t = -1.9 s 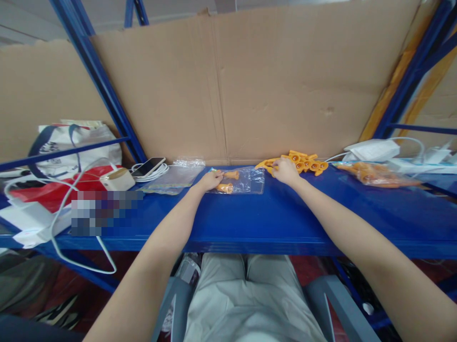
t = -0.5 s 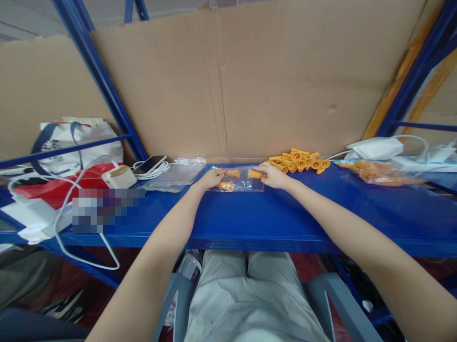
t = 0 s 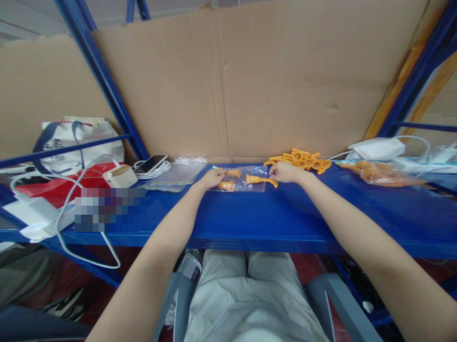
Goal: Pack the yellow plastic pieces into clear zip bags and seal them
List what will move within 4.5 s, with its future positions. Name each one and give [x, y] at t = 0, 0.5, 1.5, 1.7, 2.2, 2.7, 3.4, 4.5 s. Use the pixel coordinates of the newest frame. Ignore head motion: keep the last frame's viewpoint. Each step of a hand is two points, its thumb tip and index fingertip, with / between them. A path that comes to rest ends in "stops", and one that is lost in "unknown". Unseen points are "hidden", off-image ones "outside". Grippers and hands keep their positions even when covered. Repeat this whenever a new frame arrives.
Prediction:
yellow plastic piece: [260, 180] [259, 175] [254, 177] [253, 178] [254, 177] [252, 178] [241, 176] [241, 175]
left hand: [223, 174]/[227, 172] [224, 173]/[227, 169] [227, 171]/[230, 174] [225, 168]/[222, 164] [230, 172]/[232, 177] [229, 170]/[230, 173] [226, 166]/[229, 167] [228, 171]/[230, 172]
right hand: [273, 177]/[269, 179] [271, 176]/[268, 175] [263, 182]/[264, 177] [263, 182]/[264, 178] [260, 181]/[264, 175] [260, 184]/[262, 177] [253, 179]/[251, 171] [248, 184]/[245, 183]

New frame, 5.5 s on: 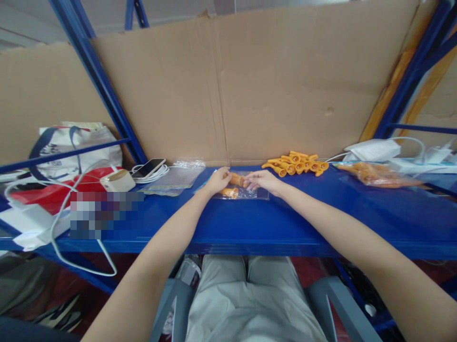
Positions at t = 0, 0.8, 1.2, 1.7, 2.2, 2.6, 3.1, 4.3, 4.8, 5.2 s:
yellow plastic piece: hidden [279, 168] [281, 162] [278, 169] [265, 184] [252, 182] [248, 186] [240, 187] [237, 183] hidden
left hand: [230, 175]/[231, 178] [228, 176]/[228, 180] [226, 176]/[227, 180] [223, 174]/[226, 177] [220, 173]/[220, 176] [224, 173]/[227, 176] [236, 173]/[232, 174] [219, 169]/[218, 171] [213, 171]/[215, 173] [216, 174]/[219, 177]
right hand: [248, 180]/[241, 179] [275, 173]/[274, 169] [275, 164]/[277, 161] [263, 159]/[267, 151] [256, 187]/[264, 189] [254, 186]/[253, 189] [250, 190]/[254, 192] [253, 181]/[253, 183] [252, 179]/[249, 180] [252, 180]/[253, 179]

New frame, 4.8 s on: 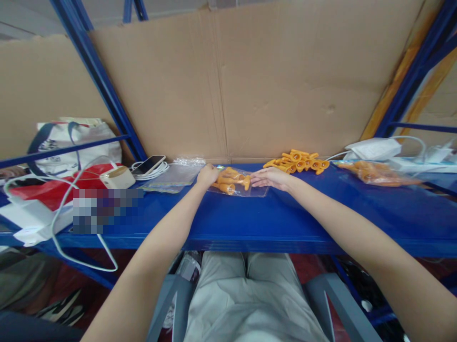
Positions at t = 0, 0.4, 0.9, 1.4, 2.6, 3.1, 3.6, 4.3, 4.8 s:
clear zip bag with yellow pieces: [236, 181] [238, 181] [239, 180] [239, 177] [235, 172] [235, 173] [235, 173] [245, 175] [248, 177]
yellow plastic piece: hidden hidden hidden hidden [274, 176] [273, 179] [276, 170] [263, 172] [266, 178]
left hand: [213, 168]/[215, 170] [216, 172]/[219, 175] [219, 172]/[220, 171] [223, 173]/[228, 172] [215, 172]/[219, 167] [217, 172]/[219, 168] [218, 171]/[221, 168] [228, 176]/[232, 172] [232, 177]/[236, 172]
right hand: [252, 177]/[249, 177] [252, 177]/[253, 177] [253, 176]/[253, 173] [253, 178]/[253, 175] [278, 168]/[273, 169] [279, 178]/[273, 174] [280, 172]/[280, 172] [266, 176]/[268, 176] [264, 183]/[269, 180]

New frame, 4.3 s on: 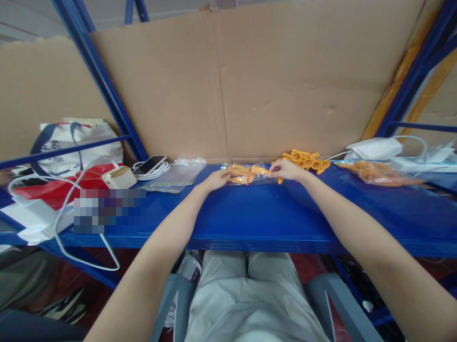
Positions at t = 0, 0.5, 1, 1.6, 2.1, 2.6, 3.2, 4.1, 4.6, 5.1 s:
left hand: [229, 176]/[233, 172] [233, 177]/[237, 172] [245, 174]/[246, 169] [244, 173]/[245, 174] [242, 171]/[245, 172] [244, 171]/[247, 173] [225, 166]/[227, 165] [231, 169]/[232, 168] stops
right hand: [267, 176]/[269, 176] [265, 183]/[270, 180] [264, 180]/[267, 177] [263, 181]/[265, 178] [257, 180]/[260, 181] [251, 178]/[251, 178] [263, 173]/[259, 173] [256, 177]/[256, 175] [256, 179]/[255, 177] unknown

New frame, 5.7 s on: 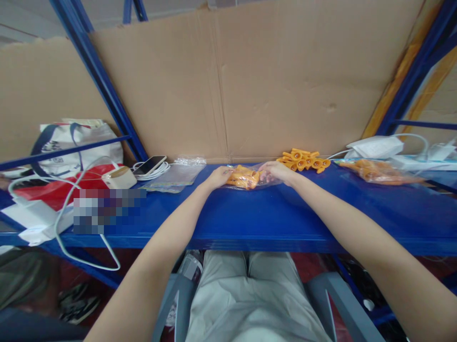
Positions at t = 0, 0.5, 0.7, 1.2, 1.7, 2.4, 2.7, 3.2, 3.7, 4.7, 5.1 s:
clear zip bag with yellow pieces: [246, 177] [242, 180] [245, 180] [249, 184] [250, 188] [242, 192] stops
left hand: [231, 171]/[236, 174] [232, 168]/[232, 174] [230, 168]/[231, 170] [233, 167]/[233, 172] [234, 173]/[235, 171] [229, 173]/[226, 170] [231, 175]/[229, 171] [230, 174]/[228, 168] [232, 175]/[227, 172] [226, 178]/[230, 178] [223, 179]/[226, 183]
right hand: [261, 170]/[259, 171] [268, 172]/[265, 175] [270, 167]/[268, 169] [274, 162]/[276, 161] [266, 172]/[268, 176] [256, 172]/[260, 172] [254, 173]/[260, 172] [258, 173]/[261, 173] [257, 175]/[265, 175] [268, 177]/[267, 178] [264, 174]/[265, 179]

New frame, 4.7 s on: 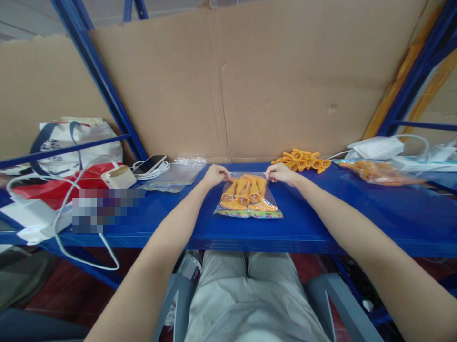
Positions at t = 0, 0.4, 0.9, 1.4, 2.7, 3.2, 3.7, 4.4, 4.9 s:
clear zip bag with yellow pieces: [247, 195] [244, 194] [247, 194] [245, 198] hidden hidden [399, 168] [391, 167] [391, 167]
empty clear zip bag: [176, 174] [176, 174] [176, 174] [176, 174] [176, 174] [176, 174] [176, 174] [176, 173] [184, 165]
left hand: [226, 178]/[230, 178] [223, 179]/[226, 182] [228, 172]/[235, 177] [229, 168]/[239, 170] [224, 168]/[232, 167] [226, 169]/[233, 168] [227, 169]/[234, 168] [201, 175]/[194, 166] unknown
right hand: [268, 177]/[267, 178] [264, 174]/[265, 179] [252, 176]/[260, 172] [247, 179]/[247, 178] unknown

